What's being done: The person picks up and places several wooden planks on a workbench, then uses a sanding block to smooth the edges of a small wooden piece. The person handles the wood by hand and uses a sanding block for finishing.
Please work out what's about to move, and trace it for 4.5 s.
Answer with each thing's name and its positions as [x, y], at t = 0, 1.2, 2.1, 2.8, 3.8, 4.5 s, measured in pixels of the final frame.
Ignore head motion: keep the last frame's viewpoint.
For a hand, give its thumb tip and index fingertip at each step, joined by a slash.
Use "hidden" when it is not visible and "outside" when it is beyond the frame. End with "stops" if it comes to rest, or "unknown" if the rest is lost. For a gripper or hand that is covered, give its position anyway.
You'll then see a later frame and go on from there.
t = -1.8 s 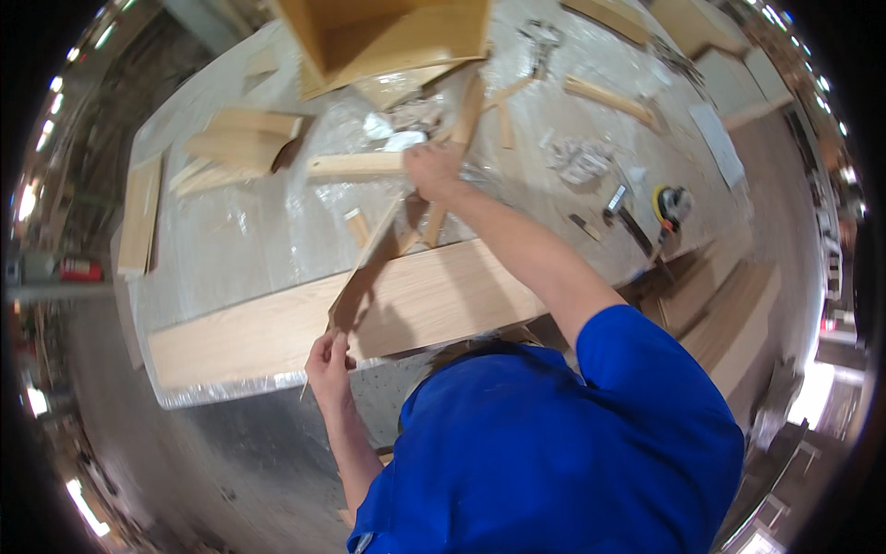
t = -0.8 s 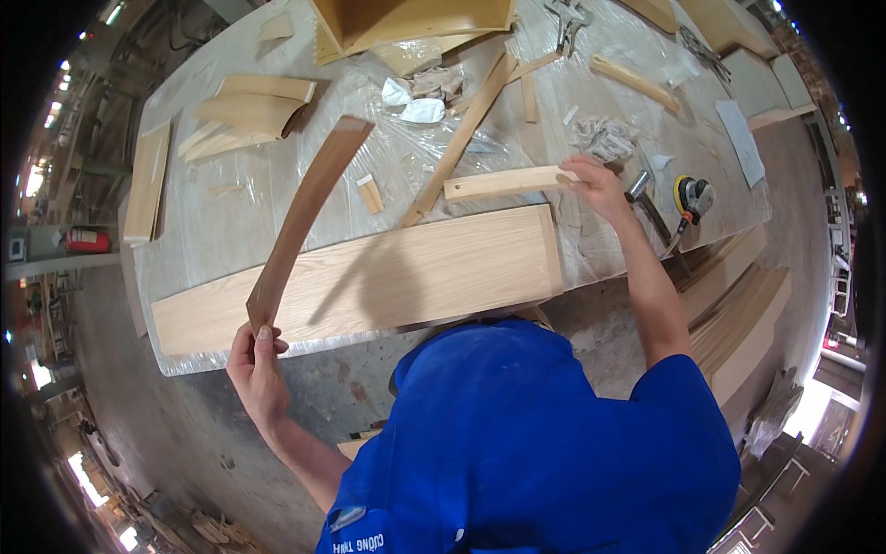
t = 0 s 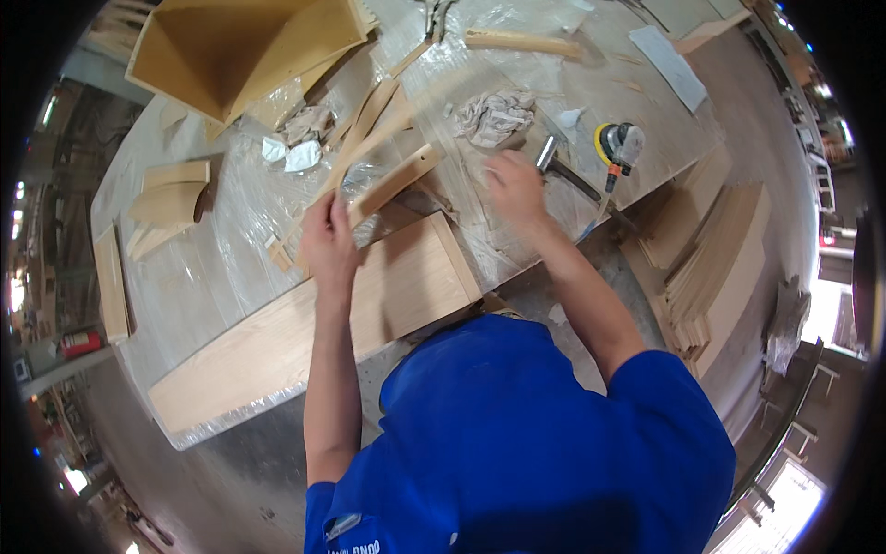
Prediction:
wide wood veneer sheet: [395, 127] [357, 178] [353, 175] [351, 179] [351, 183] [358, 183]
small knife with pale handle: hidden [372, 174] [373, 190] [375, 192] [380, 201] [381, 205]
left hand: [342, 203]/[335, 194] [361, 217]/[349, 206] [367, 204]/[359, 193] [361, 198]/[354, 191] [360, 196]/[355, 195] [362, 201]/[355, 199]
right hand: [486, 176]/[486, 168] [376, 179]/[379, 169] [376, 194]/[382, 189] [377, 200]/[382, 193] [383, 211]/[385, 204] [390, 218]/[392, 211]

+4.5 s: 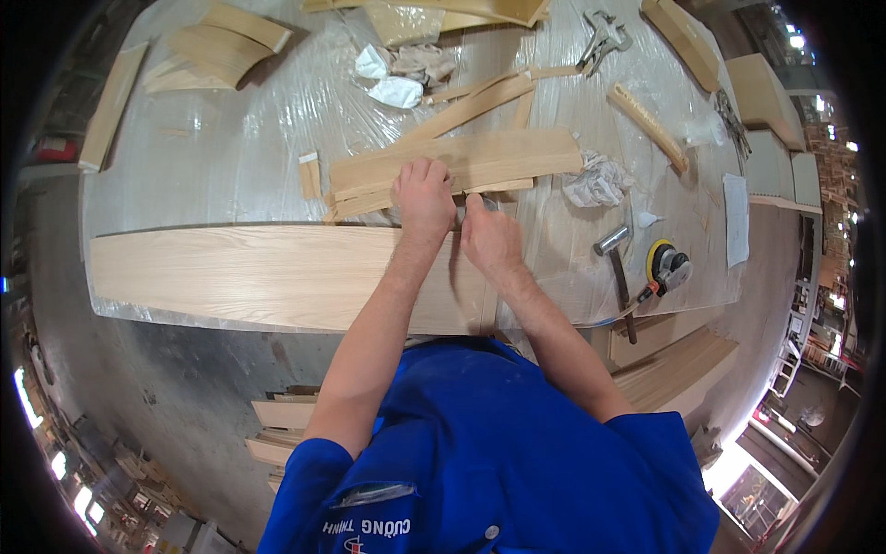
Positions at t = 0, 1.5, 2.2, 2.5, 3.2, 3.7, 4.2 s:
wide wood veneer sheet: [457, 159] [490, 133] [558, 262] [492, 231] [543, 145] [593, 176] [561, 186]
narrow wood veneer strip: hidden hidden [528, 387] [516, 389] [491, 394] [237, 349] [514, 375]
small knife with pale handle: [468, 198] hidden hidden hidden hidden [520, 237] [520, 237]
left hand: [448, 180]/[444, 175] [553, 198]/[545, 193] [587, 340]/[593, 309] [581, 338]/[564, 332] [596, 295]/[585, 280] [325, 235]/[330, 215] [498, 313]/[526, 308]
right hand: [468, 216]/[474, 211] [644, 217]/[627, 188] [572, 232]/[505, 253] [606, 216]/[575, 206] [679, 201]/[677, 190] [671, 173]/[671, 168] [597, 271]/[545, 276]

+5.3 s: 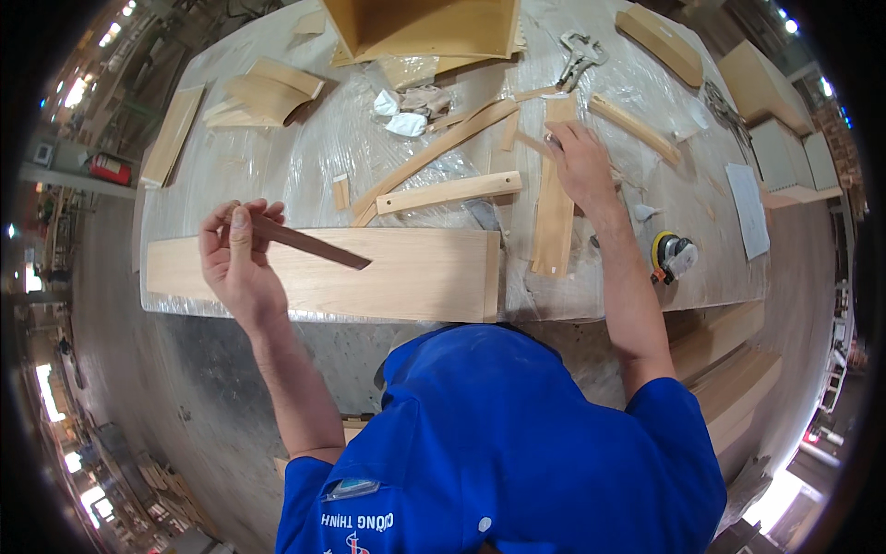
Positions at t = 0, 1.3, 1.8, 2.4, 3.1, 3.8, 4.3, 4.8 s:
narrow wood veneer strip: [302, 241] [346, 294] [418, 296] [473, 345] [497, 398] [439, 403] [432, 403] [429, 423]
thin veneer offcut: [533, 144] [555, 171] stops
left hand: [240, 216]/[238, 204] [302, 258]/[303, 251] [380, 249]/[384, 240] [424, 314]/[410, 292] [488, 405]/[489, 396] [464, 418]/[473, 416] [457, 434]/[467, 433] [451, 437]/[462, 435]
right hand: [552, 134]/[553, 127] [522, 311]/[522, 305] [453, 352]/[468, 332] [510, 376]/[514, 367] [508, 405]/[504, 397] [506, 420]/[504, 419] [491, 443]/[490, 442] [487, 438]/[484, 438]

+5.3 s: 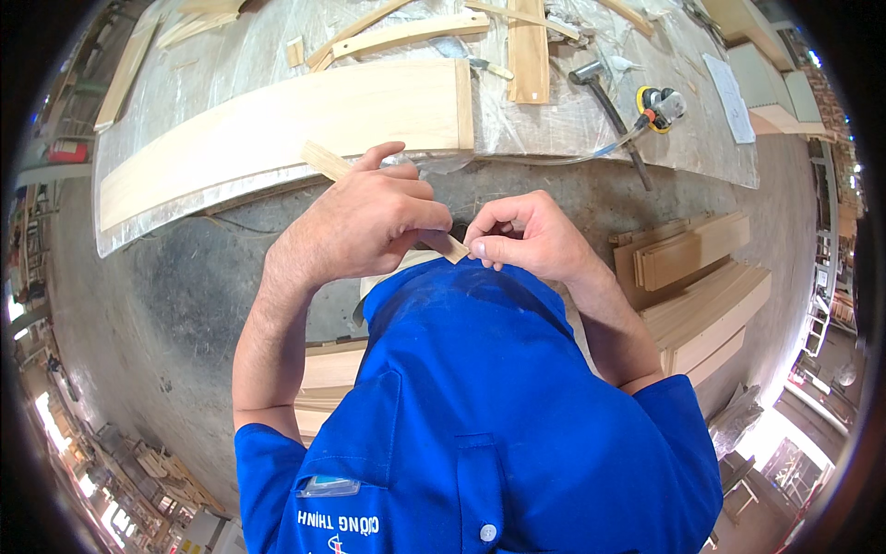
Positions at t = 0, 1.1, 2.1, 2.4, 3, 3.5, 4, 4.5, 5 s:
narrow wood veneer strip: [388, 204] [419, 235] [433, 141] [437, 134] [438, 114] [419, 100] [368, 90] [299, 66] [312, 49]
left hand: [416, 237]/[439, 231] [441, 263]/[462, 257] [399, 106]/[404, 101] [401, 100]/[406, 92] [391, 100]/[390, 89] [423, 114]/[429, 125] [373, 104]/[378, 106] [300, 75]/[306, 77] [309, 53]/[317, 54]
right hand: [476, 248]/[471, 251] [487, 267]/[485, 266] [485, 181]/[469, 186] [493, 171]/[481, 177] [489, 170]/[484, 174] [471, 172]/[467, 172] [486, 95]/[483, 93] [488, 45]/[495, 41] [442, 27]/[451, 21]

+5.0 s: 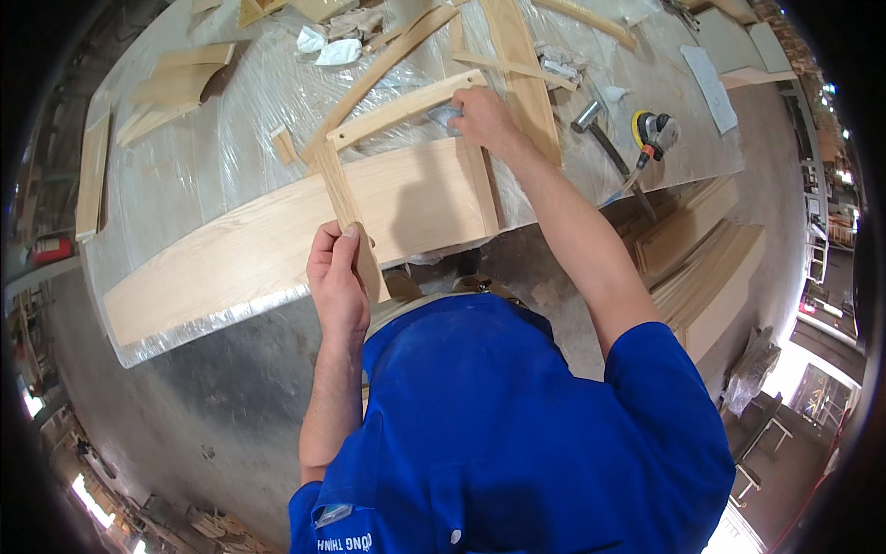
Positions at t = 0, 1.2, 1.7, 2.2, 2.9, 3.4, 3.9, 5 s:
narrow wood veneer strip: [349, 222] [410, 290] [417, 295] [430, 277] [597, 277] [608, 279] [599, 266] [610, 269]
grey sanding block: [447, 120] [456, 101] [469, 140] [533, 144] [572, 193] [581, 176] [571, 226] [572, 259]
left hand: [349, 229]/[356, 226] [413, 295]/[421, 298] [415, 300]/[419, 302] [425, 280]/[438, 281] [596, 271]/[598, 279] [604, 282]/[608, 290] [592, 266]/[599, 274] [604, 260]/[612, 271]
right hand: [453, 121]/[460, 110] [480, 124]/[481, 118] [484, 156]/[491, 151] [579, 172]/[568, 143] [628, 224]/[620, 231] [635, 224]/[629, 242] [617, 280]/[609, 285] [628, 286]/[623, 294]

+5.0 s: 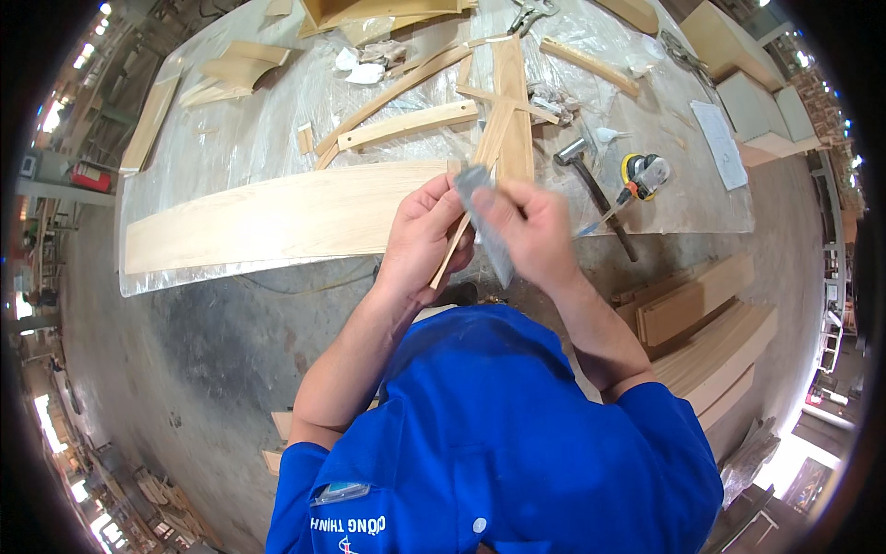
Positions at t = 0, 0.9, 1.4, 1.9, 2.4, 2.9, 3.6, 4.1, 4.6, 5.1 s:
narrow wood veneer strip: [472, 187] [470, 208] [460, 211] [458, 196] [441, 206] [441, 210] [432, 200] [418, 190] [416, 197] [426, 197]
grey sanding block: [485, 224] [524, 169] [477, 232] [471, 228] [477, 199] [441, 289] [452, 245] [429, 284] [423, 298] [436, 270]
left hand: [463, 176]/[476, 190] [456, 208]/[466, 229] [450, 204]/[460, 223] [444, 187]/[457, 201] [431, 201]/[447, 214] [428, 200]/[441, 215] [421, 193]/[433, 207] [413, 188]/[425, 200] [411, 188]/[425, 201] [420, 187]/[430, 200]
right hand: [478, 192]/[494, 220] [518, 143]/[511, 175] [481, 184]/[483, 218] [460, 200]/[465, 230] [460, 182]/[469, 206] [433, 256]/[443, 269] [436, 222]/[450, 241] [414, 264]/[432, 283] [412, 266]/[431, 281] [423, 240]/[441, 261]

